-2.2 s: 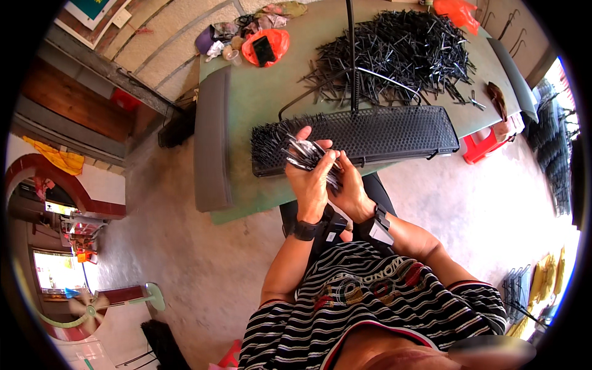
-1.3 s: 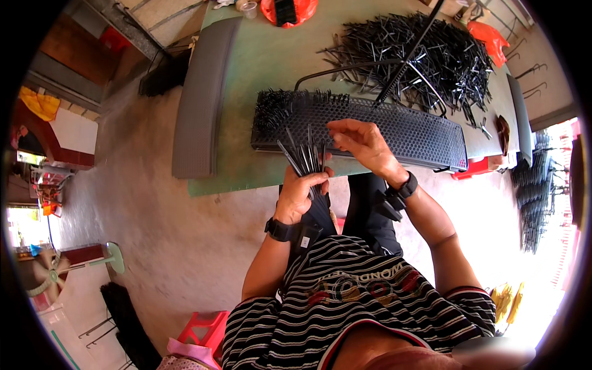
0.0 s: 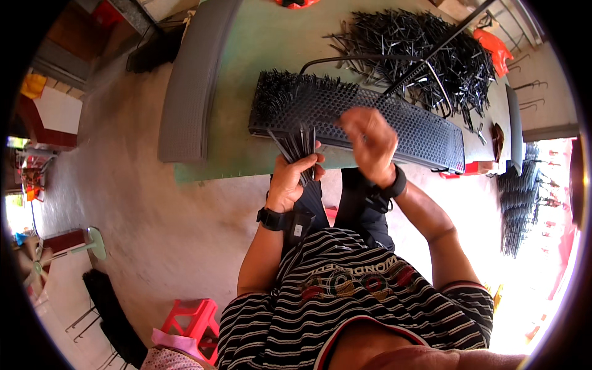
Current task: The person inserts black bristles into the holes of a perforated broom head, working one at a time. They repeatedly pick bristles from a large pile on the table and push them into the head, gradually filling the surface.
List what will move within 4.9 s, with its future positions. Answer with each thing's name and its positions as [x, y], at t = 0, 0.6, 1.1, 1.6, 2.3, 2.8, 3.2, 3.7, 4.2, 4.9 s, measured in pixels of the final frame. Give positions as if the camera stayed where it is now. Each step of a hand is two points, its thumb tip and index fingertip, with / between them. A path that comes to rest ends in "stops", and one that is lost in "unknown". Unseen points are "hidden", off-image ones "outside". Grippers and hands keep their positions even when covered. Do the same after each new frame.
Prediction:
bundle of black bristles: [300, 152] [288, 151] [284, 151] [283, 150] [288, 149] [287, 151] [292, 147] [295, 148] [292, 150] [291, 152]
left hand: [315, 155]/[317, 146] [308, 155]/[303, 148] [301, 154]/[299, 147] [302, 153]/[298, 145] [307, 153]/[305, 150] [305, 153]/[303, 151] [305, 147]/[301, 141] [312, 153]/[310, 147] stops
right hand: [348, 126]/[343, 118] [312, 138]/[312, 137] [332, 80]/[337, 70] [323, 77]/[325, 72] [338, 77]/[339, 69] [325, 84]/[324, 79] [330, 171]/[313, 162] [343, 91]/[347, 77] [332, 82]/[333, 76] [329, 74]/[331, 68]

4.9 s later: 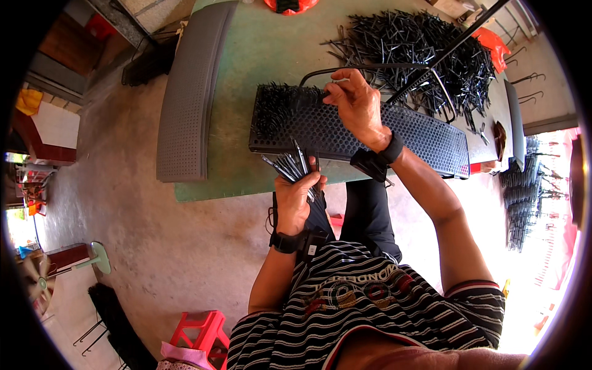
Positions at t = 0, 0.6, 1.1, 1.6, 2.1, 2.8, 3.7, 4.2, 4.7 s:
bundle of black bristles: [294, 168] [290, 167] [290, 165] [287, 167] [288, 166] [291, 169] [307, 166] [298, 170] [288, 167]
left hand: [318, 173]/[314, 162] [312, 169]/[307, 158] [308, 167]/[304, 164] [304, 165]/[300, 160] [305, 169]/[302, 162] [307, 172]/[305, 164] [322, 175]/[323, 166] [312, 173]/[312, 163] [307, 167]/[303, 159]
right hand: [332, 85]/[333, 80] [316, 122]/[320, 117] [324, 93]/[327, 84] [316, 107]/[317, 102] [323, 101]/[324, 98] [302, 105]/[306, 101] [311, 140]/[313, 138] [318, 106]/[318, 116] [325, 106]/[324, 113]

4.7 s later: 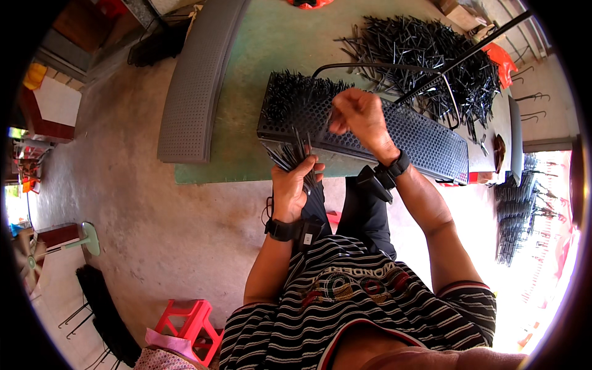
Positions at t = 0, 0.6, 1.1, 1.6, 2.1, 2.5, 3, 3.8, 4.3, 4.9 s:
bundle of black bristles: [293, 156] [298, 157] [302, 156] [304, 154] [301, 154] [311, 156] [310, 156] [308, 154] [307, 155] [298, 157]
left hand: [313, 157]/[310, 150] [316, 161]/[315, 153] [324, 163]/[320, 157] [327, 165]/[322, 157] [322, 164]/[319, 157] [331, 166]/[327, 162] [329, 167]/[325, 163] [328, 165]/[324, 163] [322, 157]/[325, 155] [312, 157]/[314, 152]
right hand: [337, 99]/[335, 105] [325, 87]/[323, 85] [305, 129]/[307, 125] [334, 85]/[331, 84] [317, 93]/[317, 87] [307, 136]/[306, 132] [326, 91]/[328, 84] [308, 108]/[311, 106] [320, 138]/[325, 149] [329, 112]/[327, 123]

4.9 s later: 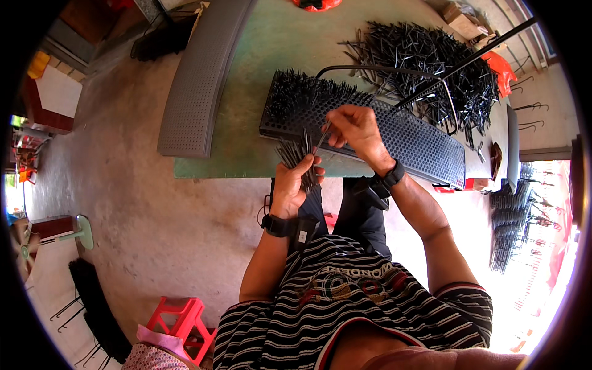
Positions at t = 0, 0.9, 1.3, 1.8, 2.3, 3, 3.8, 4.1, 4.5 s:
left hand: [312, 155]/[314, 151] [316, 161]/[315, 154] [325, 163]/[323, 161] [316, 165]/[316, 159] [318, 154]/[316, 151] [307, 160]/[305, 158] stops
right hand: [331, 112]/[328, 122] [310, 104]/[307, 98] [308, 129]/[310, 128] [330, 101]/[330, 111] [316, 134]/[313, 128] [322, 100]/[328, 91] [306, 110]/[307, 105] [314, 123]/[314, 120] [305, 104]/[309, 97]

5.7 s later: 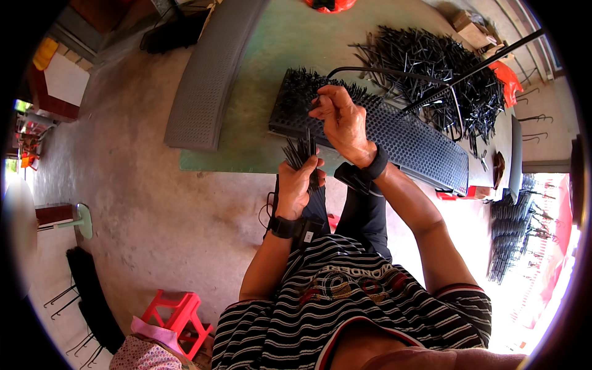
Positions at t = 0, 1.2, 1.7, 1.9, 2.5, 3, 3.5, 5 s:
bundle of black bristles: [302, 153] [307, 151] [303, 155] [304, 157] [322, 194] [323, 151] [314, 150] [307, 151]
left hand: [316, 155]/[318, 151] [323, 161]/[318, 157] [317, 161]/[316, 154] [315, 162]/[319, 151] [341, 179]/[345, 184] [331, 158]/[337, 152] [329, 155]/[331, 153] [324, 157]/[322, 150]
right hand: [325, 98]/[321, 91] [322, 106]/[319, 95] [314, 125]/[298, 111] [331, 125]/[314, 105] [339, 175]/[326, 161] [320, 175]/[319, 180] [336, 131]/[338, 143] [334, 115]/[337, 116]

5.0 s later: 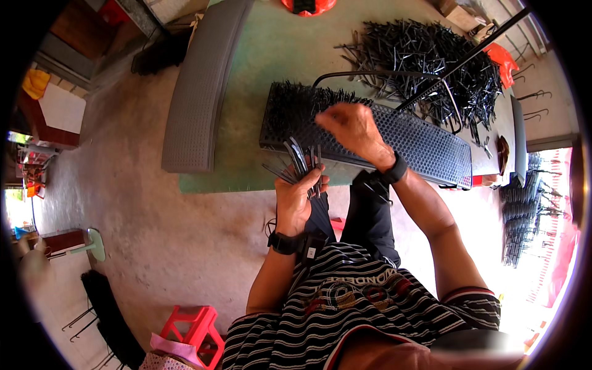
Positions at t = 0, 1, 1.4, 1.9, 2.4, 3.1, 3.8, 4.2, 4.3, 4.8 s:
bundle of black bristles: [301, 165] [302, 166] [307, 165] [303, 165] [302, 165] [303, 164] [315, 166] [316, 167] [315, 167] [305, 167]
left hand: [318, 169]/[316, 162] [320, 169]/[316, 164] [326, 170]/[323, 161] [321, 170]/[320, 164] [322, 168]/[318, 163] [323, 167]/[321, 163] [331, 168]/[333, 164] [329, 168]/[331, 165] [328, 168]/[330, 165] [320, 170]/[322, 167]
right hand: [323, 125]/[327, 124] [332, 101]/[335, 98] [342, 117]/[341, 122] [350, 91]/[351, 88] [325, 142]/[333, 141] [351, 97]/[353, 92] [330, 153]/[333, 160] [332, 147]/[328, 148] [334, 144]/[331, 145] [358, 104]/[356, 98]

